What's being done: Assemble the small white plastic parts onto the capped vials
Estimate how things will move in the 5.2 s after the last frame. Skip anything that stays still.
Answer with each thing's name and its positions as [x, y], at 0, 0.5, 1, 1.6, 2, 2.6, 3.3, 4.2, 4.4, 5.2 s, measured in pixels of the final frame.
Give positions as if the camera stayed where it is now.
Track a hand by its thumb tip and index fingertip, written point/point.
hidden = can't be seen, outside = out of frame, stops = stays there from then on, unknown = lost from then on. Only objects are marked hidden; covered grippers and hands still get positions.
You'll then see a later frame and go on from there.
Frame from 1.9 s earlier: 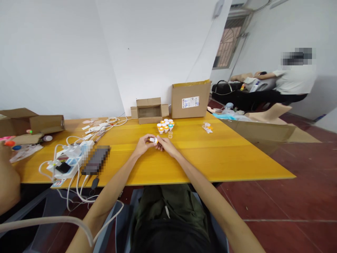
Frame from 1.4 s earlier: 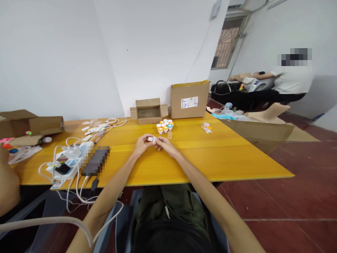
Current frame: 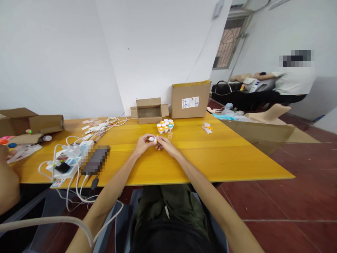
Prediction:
clear plastic cap: [171, 135] [171, 135] [171, 135] [171, 135] [171, 135] [171, 135] [171, 135] [170, 136] [170, 135] [161, 137]
right hand: [153, 136]/[153, 142] [154, 136]/[153, 144] [153, 138]/[153, 142] [153, 136]/[152, 141] [153, 135]/[153, 145] [153, 135]/[153, 144] [154, 135]/[153, 145] [166, 138]/[165, 131] [166, 139]/[165, 134] [158, 137]/[159, 135]

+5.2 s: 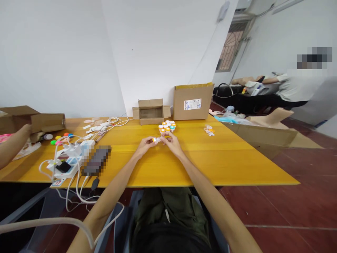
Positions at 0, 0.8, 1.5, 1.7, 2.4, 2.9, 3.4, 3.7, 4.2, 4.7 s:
clear plastic cap: [163, 138] [159, 141] [158, 141] [158, 141] [157, 141] [158, 141] [158, 141] stops
right hand: [160, 138]/[160, 137] [156, 142]/[157, 139] [157, 142]/[157, 140] [157, 141]/[157, 142] [156, 142]/[156, 144] [155, 144]/[155, 141] [155, 144]/[156, 142] [154, 143]/[155, 144] [156, 140]/[158, 148] [157, 137]/[162, 151]

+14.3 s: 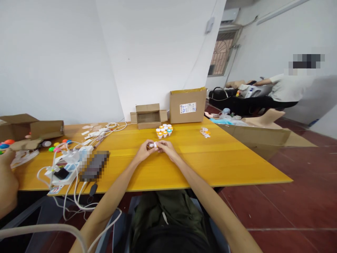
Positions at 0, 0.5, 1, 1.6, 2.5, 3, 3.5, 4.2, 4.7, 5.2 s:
white vial with orange band: [153, 145] [153, 146] [170, 137] [176, 133] stops
bunch of small white plastic parts: [205, 133] [205, 133] [205, 133] [205, 133] hidden hidden hidden [190, 137] [180, 141] [167, 146]
left hand: [157, 148]/[155, 145] [157, 149]/[155, 144] [156, 150]/[154, 142] [155, 151]/[154, 146] [157, 148]/[155, 143] [157, 150]/[156, 145] [158, 151]/[156, 145] [158, 150]/[157, 146] [156, 149]/[156, 144] [149, 141]/[152, 141]
right hand: [154, 143]/[155, 146] [153, 144]/[154, 146] [166, 137]/[166, 135] [175, 136]/[175, 132] [190, 132]/[196, 125] unknown

